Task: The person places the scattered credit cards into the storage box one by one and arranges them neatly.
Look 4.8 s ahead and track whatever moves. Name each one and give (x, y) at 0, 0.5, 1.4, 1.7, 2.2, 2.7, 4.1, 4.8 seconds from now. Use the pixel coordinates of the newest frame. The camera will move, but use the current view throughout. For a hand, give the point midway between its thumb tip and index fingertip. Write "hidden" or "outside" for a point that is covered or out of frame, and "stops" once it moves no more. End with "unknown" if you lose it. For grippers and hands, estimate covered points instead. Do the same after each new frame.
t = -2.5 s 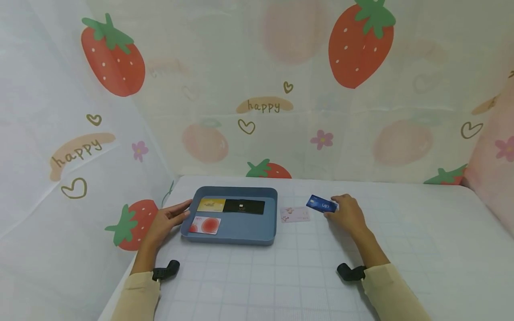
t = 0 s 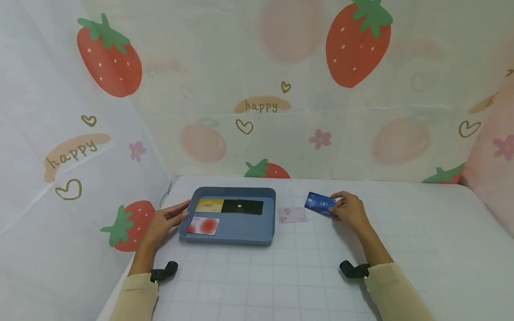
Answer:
blue credit card: (320, 204) (321, 201) (311, 195) (307, 195) (296, 198) (282, 207) (248, 222) (238, 226)
right hand: (322, 200) (322, 197) (314, 191) (310, 191) (299, 193) (286, 201) (250, 213) (243, 216)

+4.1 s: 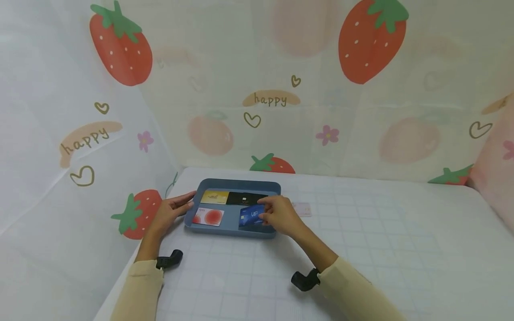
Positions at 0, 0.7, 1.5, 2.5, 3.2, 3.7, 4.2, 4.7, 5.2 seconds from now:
blue credit card: (253, 215) (243, 218) (236, 218) stops
right hand: (255, 206) (248, 208) (242, 209) (243, 209) (242, 207) (243, 210) (253, 209) (264, 203) (278, 195)

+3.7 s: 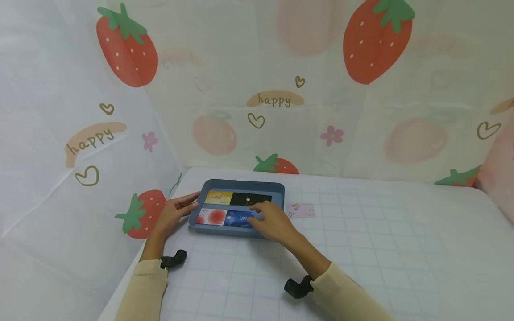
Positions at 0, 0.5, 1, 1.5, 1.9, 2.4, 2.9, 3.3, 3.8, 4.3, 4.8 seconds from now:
right hand: (247, 211) (257, 209) (268, 204) (282, 195) (293, 194) (299, 200) (302, 205) (302, 206) (304, 207) (304, 207) (308, 200)

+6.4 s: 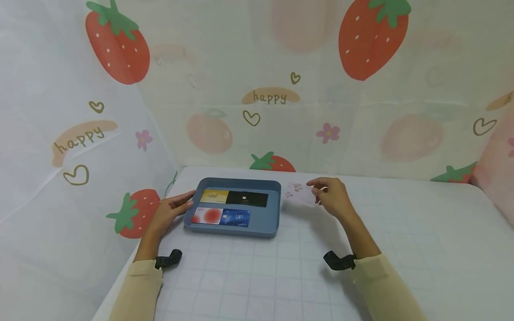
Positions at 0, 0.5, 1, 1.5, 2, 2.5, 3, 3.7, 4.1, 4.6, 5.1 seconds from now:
pale pink floral card: (300, 194) (288, 201) (276, 207) (268, 208) (260, 211) (254, 216) (253, 216) (252, 217) stops
right hand: (304, 186) (293, 191) (280, 196) (273, 197) (264, 201) (258, 204) (257, 205) (256, 207) (256, 207) (256, 208) (252, 206)

